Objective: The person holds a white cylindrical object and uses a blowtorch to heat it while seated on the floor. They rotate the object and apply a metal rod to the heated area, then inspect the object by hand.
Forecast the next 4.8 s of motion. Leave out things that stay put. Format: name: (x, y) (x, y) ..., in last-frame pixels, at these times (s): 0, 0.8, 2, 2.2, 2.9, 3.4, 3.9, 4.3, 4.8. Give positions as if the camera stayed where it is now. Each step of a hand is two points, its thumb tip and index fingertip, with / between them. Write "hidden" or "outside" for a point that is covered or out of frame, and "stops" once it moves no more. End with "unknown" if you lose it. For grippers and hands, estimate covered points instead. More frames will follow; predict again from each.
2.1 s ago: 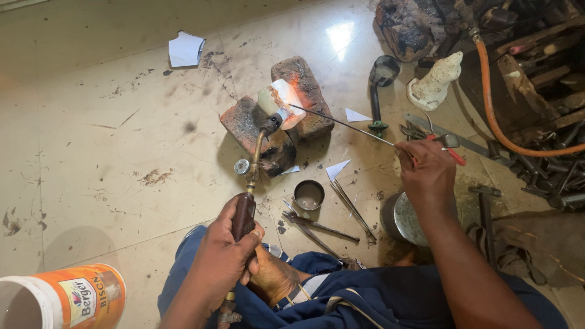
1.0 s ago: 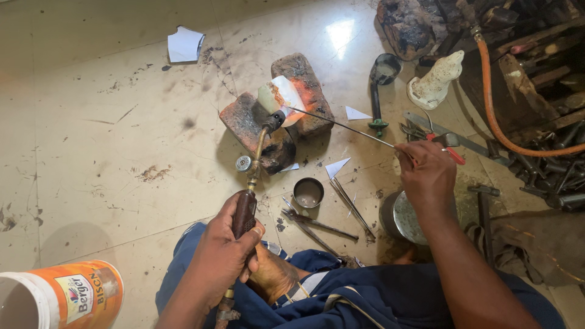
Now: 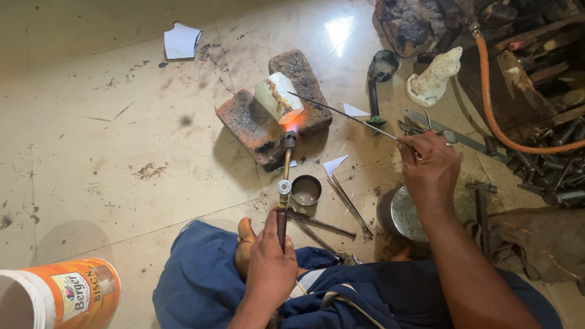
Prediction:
brass blowtorch with brown handle: (282, 206) (274, 198) (260, 189) (257, 188) (256, 188) (254, 188) (253, 188) (254, 186) (254, 183)
left hand: (290, 239)/(274, 209) (282, 233)/(264, 205) (271, 228)/(261, 194) (268, 229)/(259, 194) (267, 229)/(258, 198) (265, 228)/(257, 196) (263, 228)/(253, 195) (264, 222)/(253, 191) (263, 221)/(254, 190)

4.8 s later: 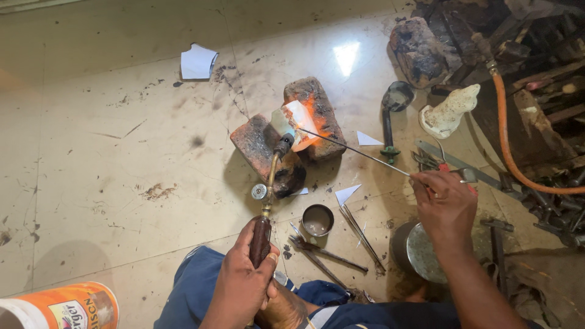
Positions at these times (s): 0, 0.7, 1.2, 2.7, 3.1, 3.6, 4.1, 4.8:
brass blowtorch with brown handle: (265, 213) (266, 212) (267, 212) (268, 215) (266, 216) (270, 227) (267, 222) (266, 222)
left hand: (274, 255)/(264, 220) (274, 252)/(262, 219) (276, 250)/(262, 216) (277, 256)/(267, 221) (274, 259)/(263, 223) (279, 272)/(267, 232) (276, 266)/(266, 229) (278, 267)/(268, 230)

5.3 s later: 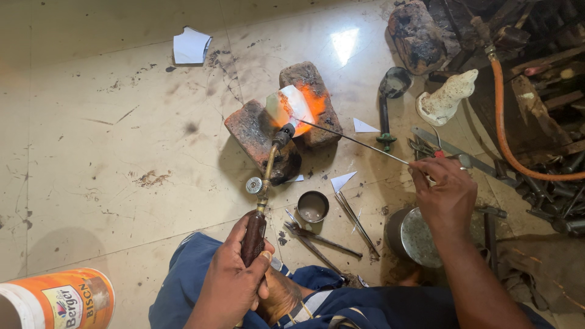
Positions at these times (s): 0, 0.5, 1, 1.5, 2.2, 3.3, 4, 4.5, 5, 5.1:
brass blowtorch with brown handle: (261, 207) (259, 206) (259, 205) (260, 206) (259, 205) (261, 206) (255, 206) (253, 205) (219, 196) (229, 202)
left hand: (270, 251)/(261, 216) (268, 249)/(259, 213) (270, 247)/(259, 211) (270, 248)/(260, 213) (268, 248)/(256, 211) (269, 250)/(261, 214) (266, 249)/(255, 212) (263, 249)/(253, 212) (235, 242)/(223, 205) (244, 247)/(227, 207)

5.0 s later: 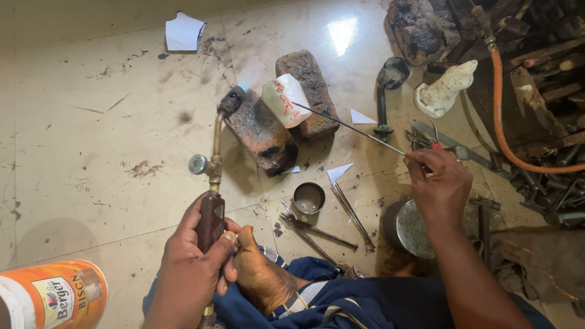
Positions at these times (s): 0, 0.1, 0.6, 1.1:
brass blowtorch with brown handle: (214, 187) (224, 193) (250, 210) (250, 208)
left hand: (230, 233)/(217, 196) (239, 239)/(222, 199) (259, 256)/(249, 216) (258, 254)/(249, 213)

